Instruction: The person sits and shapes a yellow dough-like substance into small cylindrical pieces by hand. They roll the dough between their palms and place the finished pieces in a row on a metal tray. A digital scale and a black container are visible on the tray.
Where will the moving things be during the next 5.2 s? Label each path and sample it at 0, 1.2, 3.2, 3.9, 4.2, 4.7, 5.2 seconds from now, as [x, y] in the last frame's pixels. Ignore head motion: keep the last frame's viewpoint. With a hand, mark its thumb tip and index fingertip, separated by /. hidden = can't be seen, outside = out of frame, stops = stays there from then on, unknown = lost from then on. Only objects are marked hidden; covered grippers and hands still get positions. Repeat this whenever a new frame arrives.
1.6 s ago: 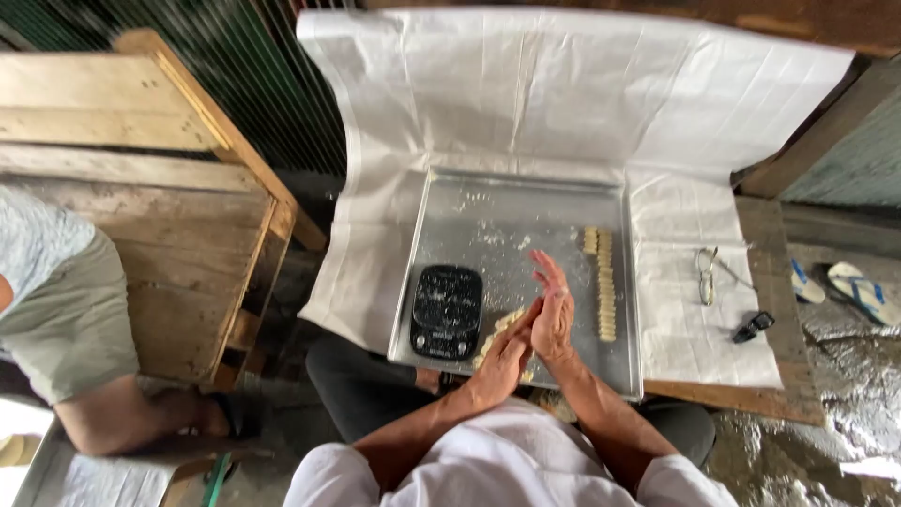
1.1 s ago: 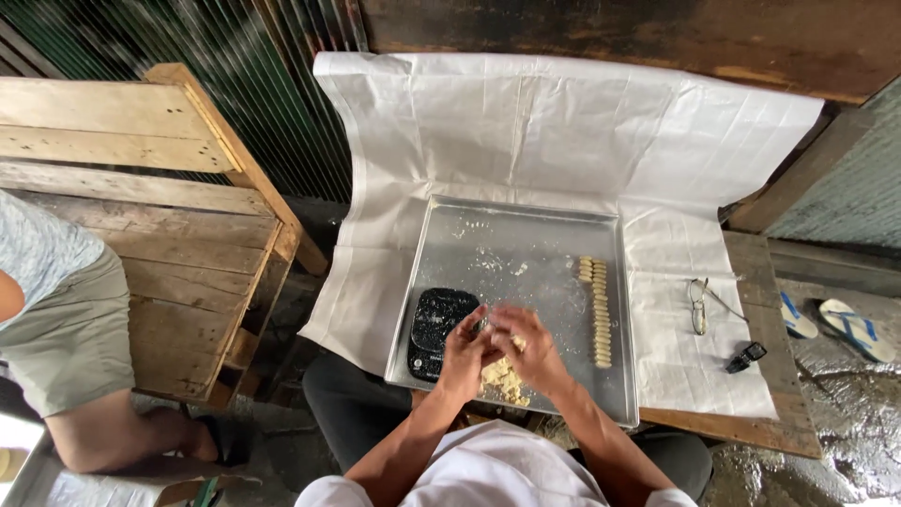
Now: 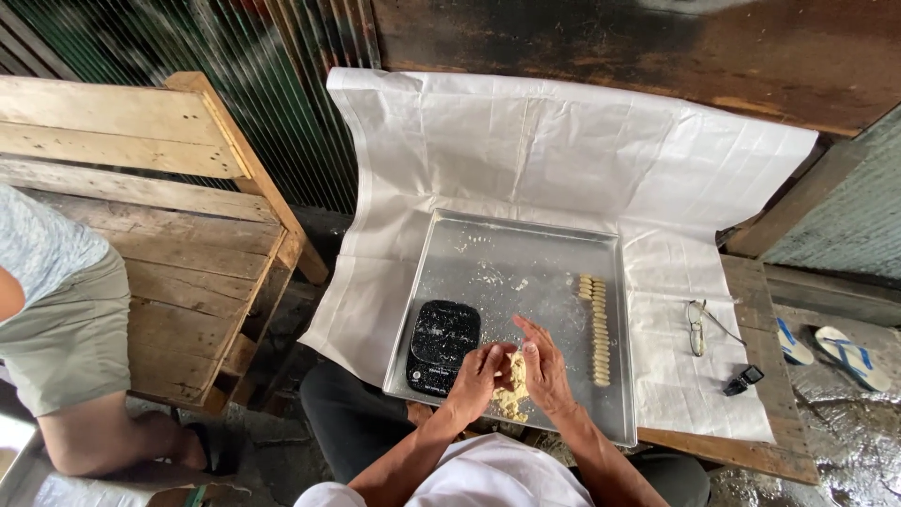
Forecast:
left hand: [500, 346]/[519, 350] [457, 315]/[481, 269] [471, 331]/[499, 255] [465, 276]/[494, 234] [462, 305]/[494, 261] [462, 319]/[484, 274] [488, 292]/[528, 280]
right hand: [528, 344]/[515, 317] [479, 366]/[499, 302] [488, 318]/[547, 243] [482, 334]/[475, 234] [482, 285]/[512, 229] [513, 308]/[517, 239] [477, 332]/[483, 272]

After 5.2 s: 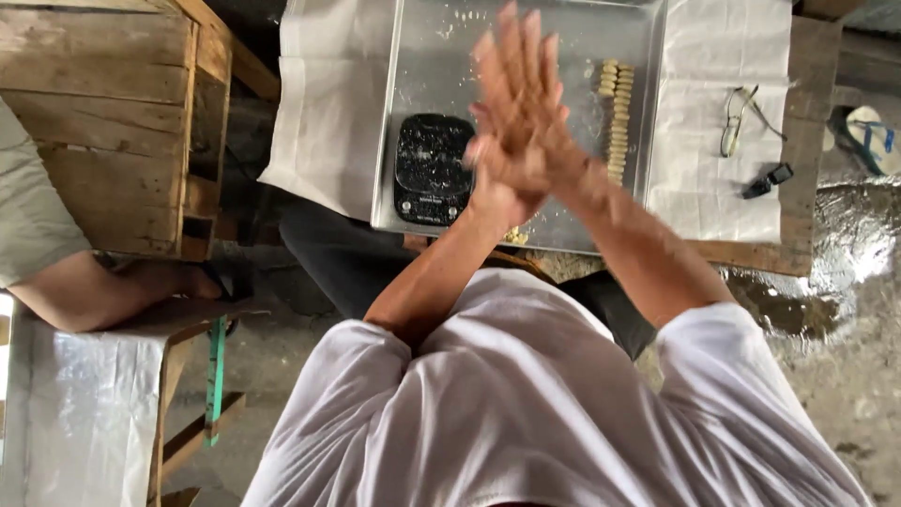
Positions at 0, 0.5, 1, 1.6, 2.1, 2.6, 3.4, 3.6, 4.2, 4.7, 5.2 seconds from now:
small rolled yellow dough cylinder: hidden [488, 161] [552, 120] [593, 94] [596, 92] stops
small pinch of yellow dough: hidden hidden hidden hidden hidden hidden hidden hidden [531, 192] [527, 191] [501, 193]
left hand: [481, 98]/[537, 73] [447, 107]/[502, 70] [397, 172]/[438, 147] [383, 190]/[406, 176] [388, 191]/[409, 182] [395, 197]/[416, 185] [488, 237]/[514, 209] [492, 243]/[510, 217] [499, 210]/[504, 202] [524, 205]/[527, 183] [499, 200]/[504, 194]
right hand: [468, 162]/[473, 70] [497, 162]/[496, 138] [593, 119]/[589, 118] [598, 98]/[598, 91] [605, 109]/[601, 95] [588, 127]/[587, 121] [516, 197]/[517, 183] [514, 197]/[514, 189] [535, 194]/[532, 186] [526, 187]/[522, 191] [505, 194]/[500, 200]

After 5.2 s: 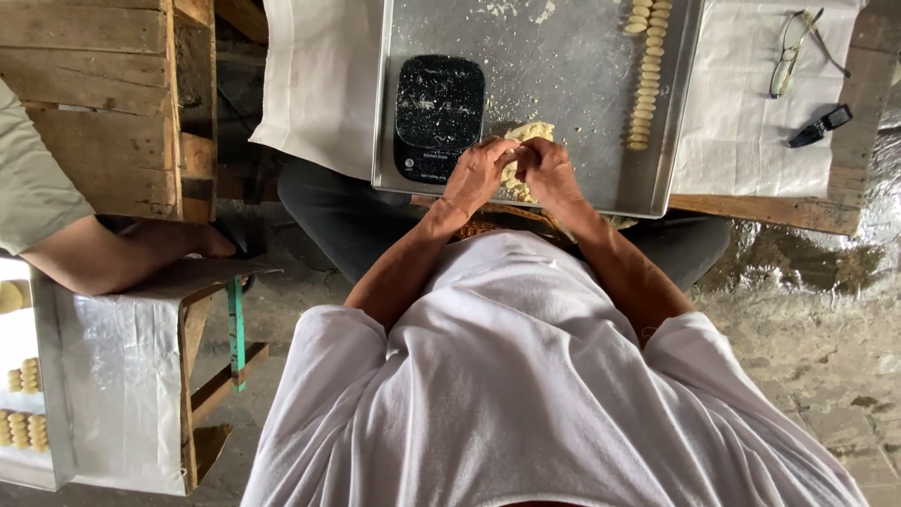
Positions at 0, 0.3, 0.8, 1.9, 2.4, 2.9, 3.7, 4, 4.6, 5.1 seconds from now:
small pinch of yellow dough: [515, 149] [444, 103] [429, 95] [520, 151] [521, 142] [531, 144] [529, 147] [518, 155] [536, 146] [525, 140]
left hand: [512, 156]/[518, 150] [439, 110]/[447, 94] [397, 100]/[402, 71] [520, 159]/[519, 153] [530, 143]/[531, 147] [531, 148]/[535, 136] [526, 147]/[527, 153] [514, 148]/[519, 159] [547, 163]/[540, 138] [525, 146]/[528, 142]
right hand: [520, 149]/[514, 156] [540, 146]/[533, 144] [554, 137]/[549, 134] [522, 148]/[516, 142] [530, 133]/[525, 143] [534, 147]/[533, 133] [523, 151]/[527, 148] [520, 161]/[526, 156] [540, 153]/[526, 158] [527, 134]/[518, 148]

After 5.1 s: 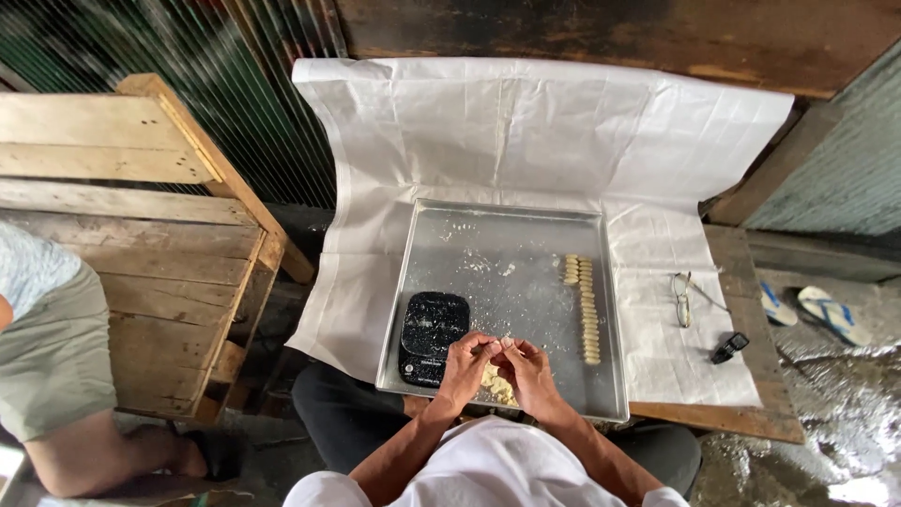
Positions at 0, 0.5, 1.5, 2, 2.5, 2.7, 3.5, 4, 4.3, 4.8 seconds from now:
small pinch of yellow dough: [503, 342] [506, 350] [500, 354] [502, 357] [504, 357] [497, 348] [502, 355] stops
left hand: [503, 344]/[505, 343] [516, 360]/[510, 353] [505, 361]/[501, 353] [508, 361]/[497, 358] [509, 360]/[505, 358] [498, 350]/[499, 361] [493, 350]/[497, 355] [501, 355]/[495, 370] stops
right hand: [504, 338]/[499, 349] [507, 348]/[503, 344] [506, 354]/[501, 358] [505, 348]/[503, 363] [502, 350]/[501, 369] [500, 347]/[501, 357] [495, 355]/[503, 354] [492, 367]/[496, 361] [501, 358]/[509, 356] [507, 358]/[503, 354]

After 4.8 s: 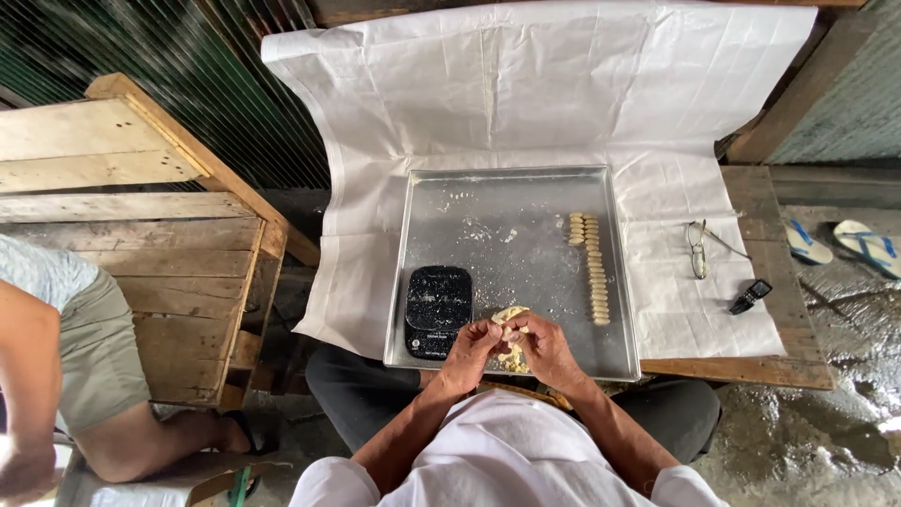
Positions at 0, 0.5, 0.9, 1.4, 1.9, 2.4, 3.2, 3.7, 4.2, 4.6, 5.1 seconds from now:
left hand: [505, 322]/[502, 342] [502, 321]/[503, 329] [511, 330]/[507, 310] [510, 331]/[510, 317] [500, 318]/[494, 319] [508, 326]/[503, 321] [511, 327]/[508, 322] [514, 330]/[508, 320] [502, 318]/[502, 325] [514, 329]/[509, 315] [511, 322]/[505, 323]
right hand: [508, 328]/[504, 324] [515, 319]/[504, 326] [514, 324]/[514, 325] [513, 326]/[516, 331] [506, 313]/[504, 328] [511, 319]/[509, 336] [511, 316]/[516, 332] [510, 317]/[508, 331] [503, 313]/[499, 332] [513, 309]/[511, 327] [512, 312]/[507, 324]

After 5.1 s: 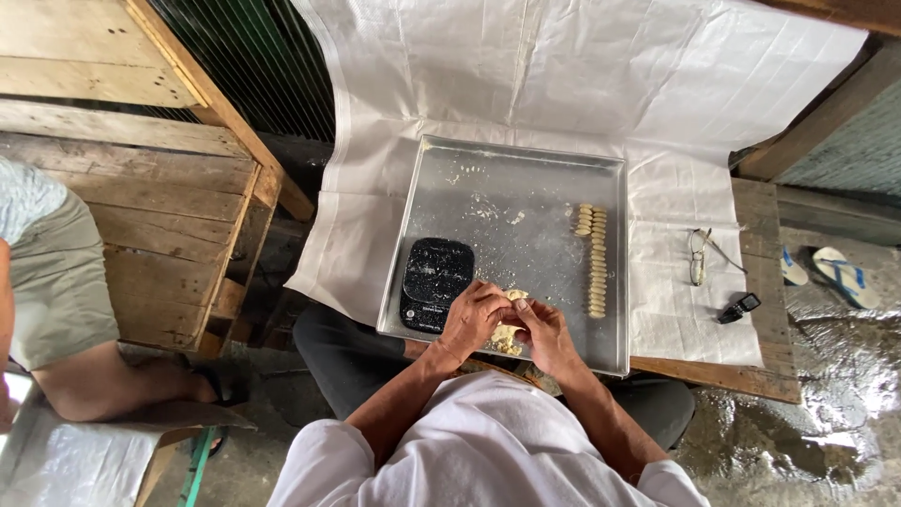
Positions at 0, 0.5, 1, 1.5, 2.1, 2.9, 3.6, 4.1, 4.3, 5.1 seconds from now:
left hand: [514, 307]/[507, 307] [514, 305]/[517, 302] [508, 304]/[505, 320] [495, 297]/[495, 311] [497, 297]/[500, 294] [519, 301]/[516, 310] [517, 294]/[519, 309] [496, 284]/[499, 309] stops
right hand: [515, 297]/[508, 308] [518, 294]/[517, 314] [514, 306]/[508, 306] [496, 303]/[496, 295] [508, 296]/[514, 289] [522, 301]/[521, 303] [522, 292]/[516, 291] [507, 296]/[505, 285] [508, 287]/[503, 288] [509, 288]/[503, 293]

